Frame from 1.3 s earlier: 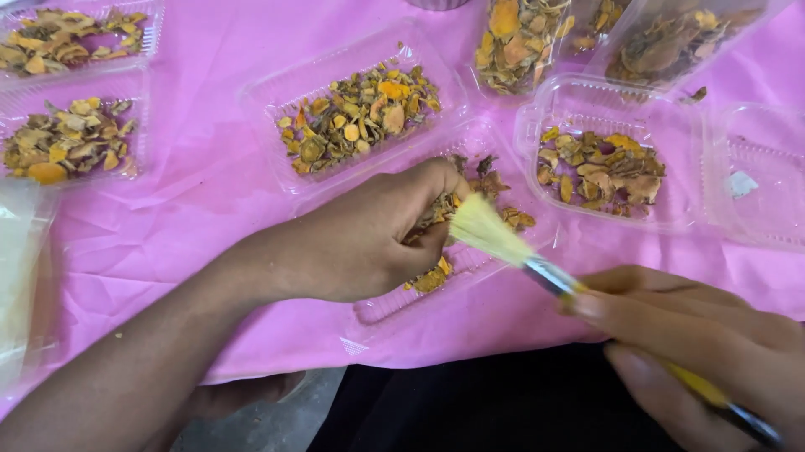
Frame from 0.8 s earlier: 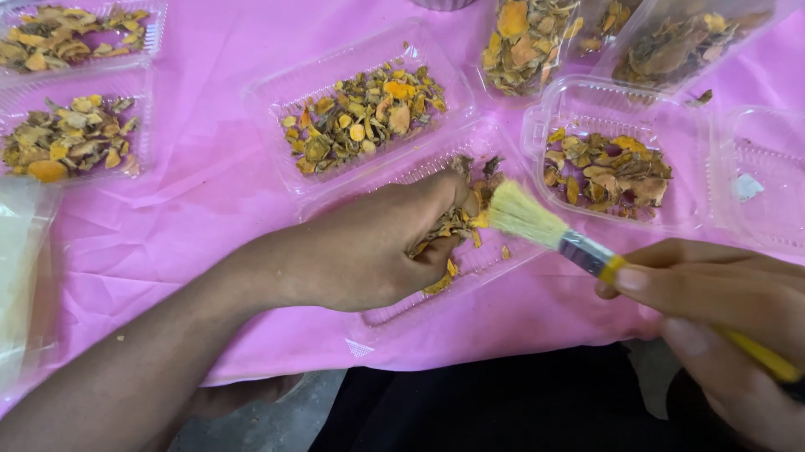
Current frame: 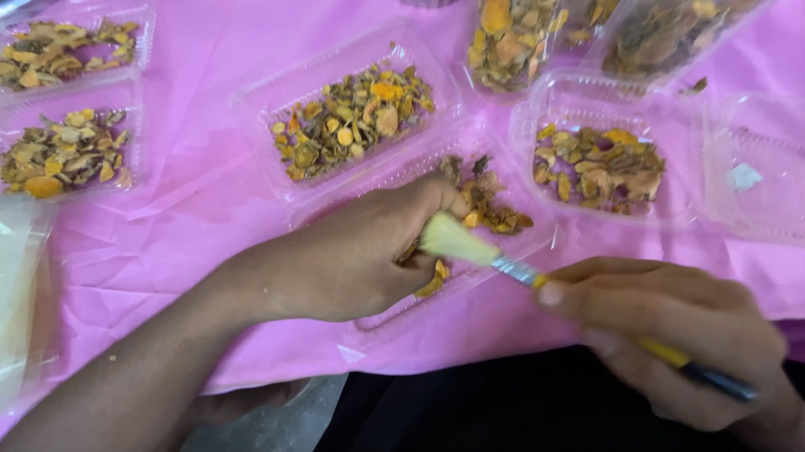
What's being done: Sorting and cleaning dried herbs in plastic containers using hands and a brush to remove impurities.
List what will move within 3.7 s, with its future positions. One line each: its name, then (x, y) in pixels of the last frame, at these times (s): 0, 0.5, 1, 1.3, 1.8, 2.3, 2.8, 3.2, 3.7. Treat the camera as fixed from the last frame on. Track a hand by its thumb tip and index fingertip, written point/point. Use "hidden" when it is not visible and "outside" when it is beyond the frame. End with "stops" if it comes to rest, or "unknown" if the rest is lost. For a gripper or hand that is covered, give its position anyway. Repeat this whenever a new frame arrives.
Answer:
yellow-handled paintbrush: (547, 285) (591, 262) (634, 240) (659, 227) (628, 294) (618, 271) (604, 287) (573, 277) (595, 310)
pinch of orange dried herb slices: hidden hidden hidden hidden (470, 239) (479, 225) (473, 178) (468, 179) (489, 189)
left hand: (427, 271)/(461, 236) (619, 157)/(651, 20) (490, 215)/(463, 215) (432, 244)/(461, 229) (439, 263)/(451, 248) (445, 256)/(456, 232) (471, 200)/(487, 178) (462, 200)/(481, 175) (481, 205)/(476, 206)

